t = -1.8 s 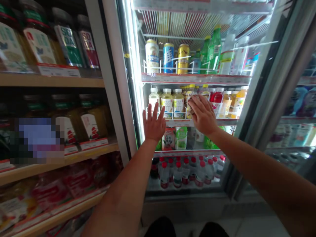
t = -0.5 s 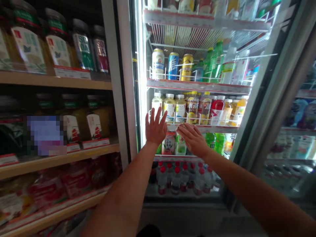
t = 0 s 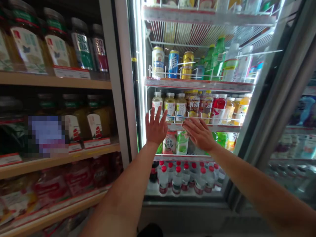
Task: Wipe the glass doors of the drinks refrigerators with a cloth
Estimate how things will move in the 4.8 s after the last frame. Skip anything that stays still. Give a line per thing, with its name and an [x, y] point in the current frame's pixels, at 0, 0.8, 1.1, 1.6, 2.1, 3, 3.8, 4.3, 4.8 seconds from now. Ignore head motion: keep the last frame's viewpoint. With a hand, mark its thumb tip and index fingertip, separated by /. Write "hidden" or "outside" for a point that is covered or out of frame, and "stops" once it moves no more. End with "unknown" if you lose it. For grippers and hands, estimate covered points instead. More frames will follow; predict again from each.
small beige patterned cloth: [188, 125] [177, 129] [187, 113] [183, 117] [185, 114] [179, 119] [179, 122] [178, 124] [177, 124]
right hand: [189, 134]/[182, 126] [181, 136]/[171, 129] [187, 121]/[182, 109] [183, 124]/[178, 113] [185, 122]/[181, 109] [184, 126]/[179, 114] [182, 129]/[177, 118] stops

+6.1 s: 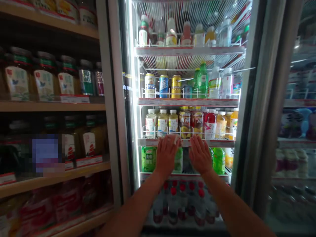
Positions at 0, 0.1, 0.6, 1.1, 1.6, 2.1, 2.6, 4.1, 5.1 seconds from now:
small beige patterned cloth: [176, 140] [181, 147] [172, 137] [167, 131] [167, 131] [179, 142] [180, 146] [174, 145] [173, 138]
left hand: [173, 150]/[180, 140] [175, 153]/[184, 143] [168, 147]/[176, 137] [165, 144]/[171, 134] [165, 144]/[173, 134] [172, 148]/[183, 140] [173, 150]/[183, 143] [166, 152]/[178, 146] [167, 148]/[177, 142]

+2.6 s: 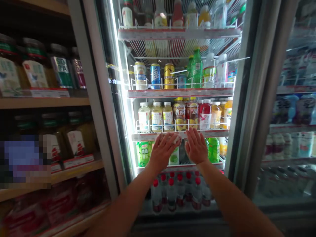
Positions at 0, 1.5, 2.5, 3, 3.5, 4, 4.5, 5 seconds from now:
small beige patterned cloth: [176, 139] [169, 138] [168, 132] [171, 133] [174, 145] [162, 150] [153, 126] [165, 126]
left hand: [168, 143]/[178, 136] [162, 145]/[173, 139] [162, 141]/[172, 134] [167, 143]/[175, 133] [165, 150]/[175, 140] [154, 156]/[165, 147] [151, 140]/[158, 128] [161, 138]/[171, 129]

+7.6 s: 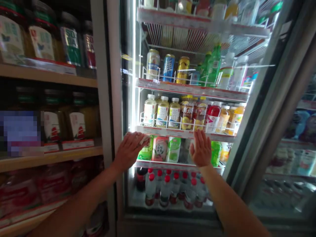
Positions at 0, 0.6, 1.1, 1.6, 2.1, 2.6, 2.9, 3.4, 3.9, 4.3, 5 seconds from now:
small beige patterned cloth: [145, 140] [150, 123] [153, 117] [174, 120] [187, 108] [187, 105] [189, 112] [188, 100] [203, 99] [203, 96] [197, 107]
left hand: [138, 144]/[149, 138] [143, 131]/[156, 126] [145, 126]/[158, 123] [167, 126]/[180, 123] [185, 122]/[197, 116] [182, 114]/[194, 106] [183, 117]/[194, 103] [186, 116]/[183, 89] [182, 110]/[189, 95] [182, 110]/[189, 95] [179, 108]/[186, 89]
right hand: [191, 143]/[195, 132] [194, 144]/[195, 132] [210, 127]/[206, 117] [211, 127]/[206, 117] [211, 128]/[208, 117] [211, 128]/[208, 118] [197, 123]/[200, 108] [193, 106]/[190, 91] [201, 109]/[192, 103] [198, 108]/[192, 95] [195, 116]/[188, 106]

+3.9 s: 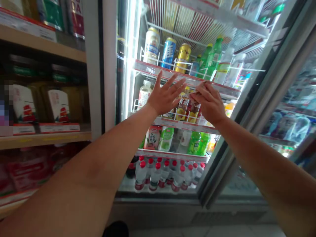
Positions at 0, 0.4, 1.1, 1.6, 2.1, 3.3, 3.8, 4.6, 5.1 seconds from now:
small beige patterned cloth: [201, 90] [202, 87] [195, 98] [199, 95] [213, 87] [197, 96] [187, 99] [196, 101] [186, 113]
left hand: [179, 100]/[189, 85] [180, 100]/[189, 85] [177, 97]/[187, 78] [176, 95]/[185, 78] [175, 96]/[184, 79] [158, 109]/[165, 95] stops
right hand: [198, 100]/[190, 93] [196, 99]/[192, 85] [192, 107]/[186, 96] [192, 104]/[188, 93] [204, 101]/[203, 88] [190, 111]/[188, 99] [183, 112]/[178, 101] [188, 115]/[184, 104] [185, 122]/[180, 112]

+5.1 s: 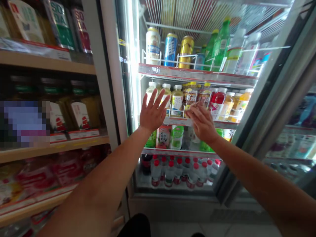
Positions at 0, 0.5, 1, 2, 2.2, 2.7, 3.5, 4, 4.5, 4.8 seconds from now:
small beige patterned cloth: [194, 110] [173, 122] [173, 122] [227, 95] [211, 116] [234, 114] [196, 125] [187, 120] [180, 107] [172, 122]
right hand: [193, 120]/[188, 111] [179, 129]/[168, 124] [179, 128]/[169, 123] [217, 112]/[213, 101] [212, 124]/[204, 118] [229, 124]/[225, 115] [196, 133]/[187, 128] [188, 129]/[179, 122] [180, 120]/[172, 110] [176, 130]/[164, 125]

